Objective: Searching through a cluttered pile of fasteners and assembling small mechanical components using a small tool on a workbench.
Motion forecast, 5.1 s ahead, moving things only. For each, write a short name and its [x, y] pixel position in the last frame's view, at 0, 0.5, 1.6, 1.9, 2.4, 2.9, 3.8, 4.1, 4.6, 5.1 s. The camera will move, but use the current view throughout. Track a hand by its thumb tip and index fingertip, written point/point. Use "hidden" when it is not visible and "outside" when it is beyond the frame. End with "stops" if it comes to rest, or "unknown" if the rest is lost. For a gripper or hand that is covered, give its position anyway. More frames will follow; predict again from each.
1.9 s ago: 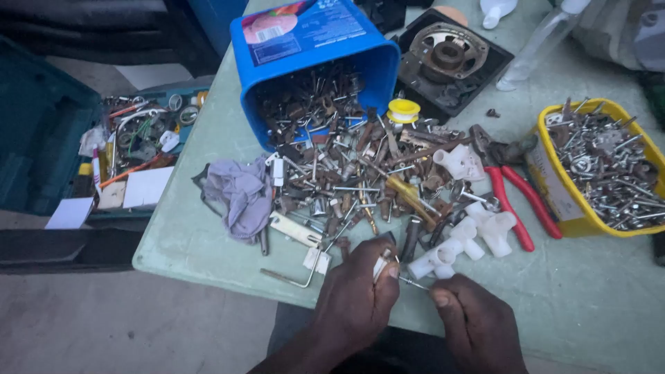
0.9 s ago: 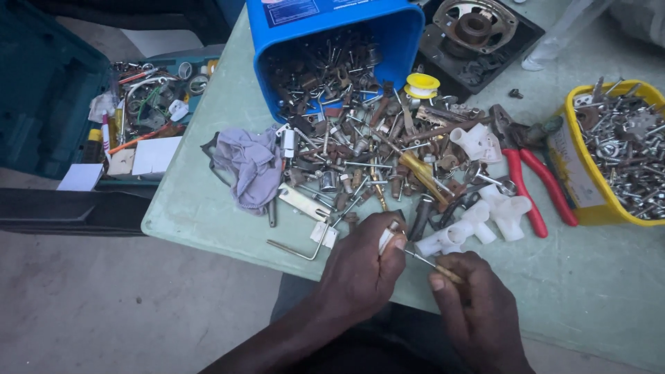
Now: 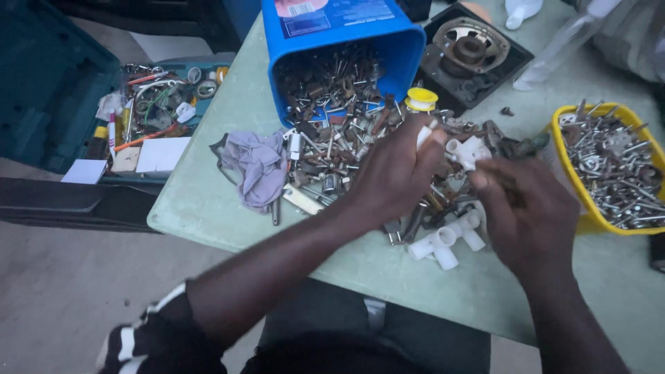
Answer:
small white plastic connector with metal tip: [425, 134] [402, 122] [392, 115] [392, 112] [393, 113] [393, 117] [395, 116] [394, 113] [397, 115] [398, 117]
small thin screwdriver with yellowish handle: [481, 166] [450, 154] [438, 140] stops
left hand: [440, 136]/[443, 137] [414, 120]/[417, 116] [405, 114]/[415, 114] [406, 110]/[415, 107] [407, 110]/[416, 109] [407, 115]/[414, 115] [408, 114]/[418, 111] [407, 112]/[416, 108] [410, 115]/[420, 109] [412, 115]/[422, 109]
right hand: [478, 176]/[481, 163] [448, 171]/[459, 154] [447, 145]/[446, 143] [443, 149]/[452, 138] [443, 147]/[447, 143] [447, 139]/[444, 150] [450, 136]/[446, 145] [443, 142]/[443, 140] [446, 138]/[441, 148] [449, 134]/[450, 154]

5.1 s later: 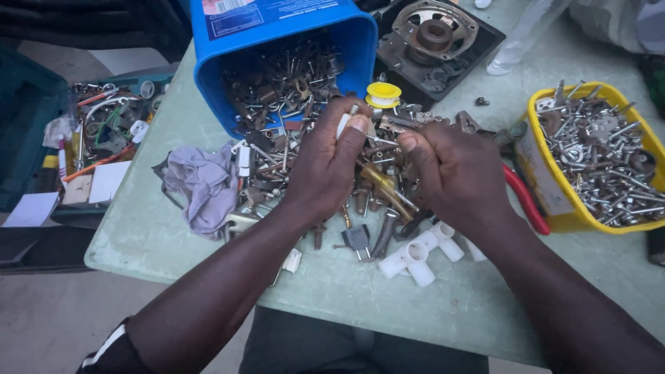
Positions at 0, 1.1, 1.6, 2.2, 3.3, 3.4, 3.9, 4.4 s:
small white plastic connector with metal tip: [345, 123] [341, 120] [342, 121] [349, 122] [370, 97] [368, 95] [371, 96] [376, 100]
small thin screwdriver with yellowish handle: [398, 144] [399, 140] [399, 142] [403, 147] [414, 127] [423, 128] [423, 129] [413, 128]
left hand: [358, 119]/[373, 110] [354, 118]/[368, 115] [356, 119]/[371, 118] [362, 120]/[377, 115] [387, 98]/[398, 95] [382, 92]/[396, 94] [386, 93]/[400, 94] [390, 100]/[403, 90]
right hand: [408, 137]/[413, 157] [401, 152]/[410, 141] [402, 149]/[407, 144] [412, 135]/[410, 156] [420, 131]/[419, 145] [419, 138]/[429, 127] [421, 137]/[430, 130] [426, 121]/[418, 138]

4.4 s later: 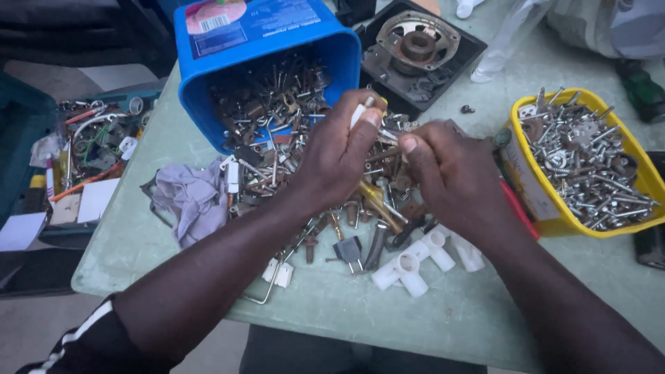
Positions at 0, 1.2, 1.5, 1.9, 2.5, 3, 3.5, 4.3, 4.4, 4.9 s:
left hand: [373, 114]/[386, 103] [374, 113]/[386, 111] [377, 116]/[387, 115] [377, 117]/[390, 113] [362, 109]/[392, 112] [368, 112]/[390, 111] [357, 107]/[386, 110] [358, 100]/[383, 103] [359, 100]/[383, 103] [366, 108]/[387, 109]
right hand: [410, 132]/[403, 149] [407, 141]/[404, 141] [412, 134]/[406, 158] [414, 133]/[415, 161] [409, 138]/[409, 152] [411, 143]/[406, 156] [417, 140]/[413, 130] [413, 152]/[420, 132] [415, 150]/[417, 135] [408, 156]/[417, 141]

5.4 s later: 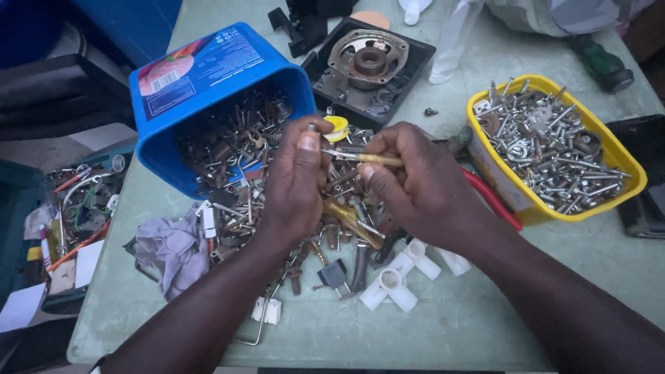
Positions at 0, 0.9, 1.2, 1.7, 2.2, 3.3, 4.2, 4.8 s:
small white plastic connector with metal tip: [314, 136] [316, 135] [320, 139] [321, 138] [321, 140] [320, 144] [322, 142] [328, 146]
left hand: [311, 137]/[335, 131] [315, 140]/[337, 132] [319, 143]/[343, 135] [320, 141]/[345, 134] [320, 143]/[346, 137] [310, 142]/[340, 136] [318, 145]/[343, 136] [324, 151]/[347, 138]
right hand: [366, 171]/[372, 156] [365, 174]/[370, 160] [365, 160]/[370, 174] [363, 178]/[373, 165] [363, 174]/[370, 162] [365, 171]/[365, 164] [363, 173]/[369, 165] [369, 158]/[366, 174]

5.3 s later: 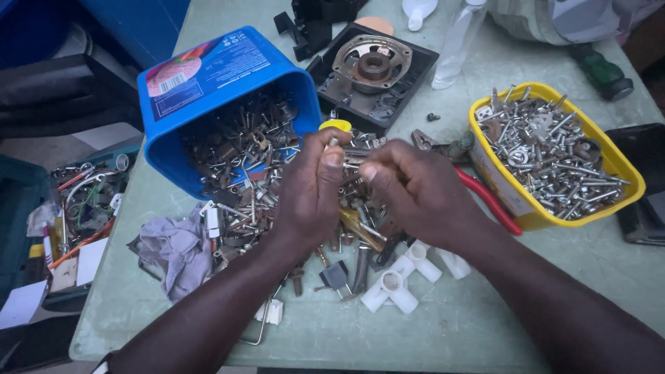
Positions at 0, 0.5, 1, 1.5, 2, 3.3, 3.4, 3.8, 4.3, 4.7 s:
small white plastic connector with metal tip: [332, 148] [325, 141] [338, 150] [320, 131] [324, 137] [326, 141] [327, 140] [330, 143] stops
small thin screwdriver with yellowish handle: [363, 167] [369, 163] [376, 156] [370, 153] [368, 152] [367, 157] [369, 158] stops
left hand: [331, 153]/[351, 139] [322, 147]/[343, 134] [345, 163]/[339, 91] [314, 141]/[331, 106] [316, 142]/[338, 114] [323, 151]/[342, 117] [323, 151]/[342, 118] [326, 156]/[345, 120] [330, 150]/[348, 115] [327, 151]/[341, 115]
right hand: [369, 169]/[365, 170] [371, 177]/[373, 153] [377, 163]/[374, 151] [377, 153]/[367, 143] [379, 159]/[370, 143] [379, 151]/[379, 162] [379, 152]/[387, 173] [378, 151]/[384, 176] [379, 158]/[393, 178] [378, 167]/[376, 167]

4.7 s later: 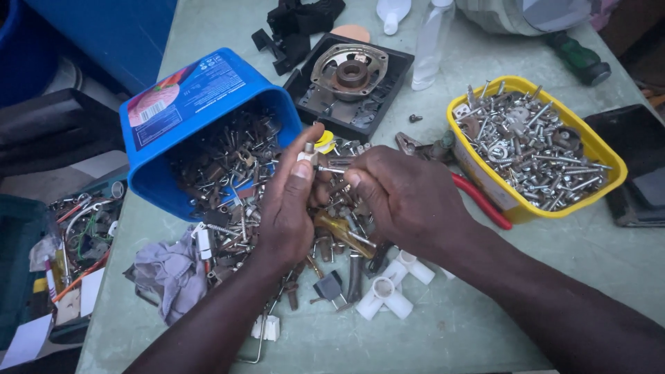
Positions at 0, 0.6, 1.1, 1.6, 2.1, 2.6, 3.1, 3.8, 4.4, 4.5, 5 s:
right hand: [355, 176]/[354, 175] [355, 170]/[355, 182] [357, 168]/[368, 185] [355, 172]/[362, 183] [355, 173]/[360, 182] [350, 180]/[353, 178] [350, 186]/[356, 176] [350, 185]/[354, 172] [356, 181]/[350, 183] [351, 188]/[353, 172] [352, 188]/[348, 192]

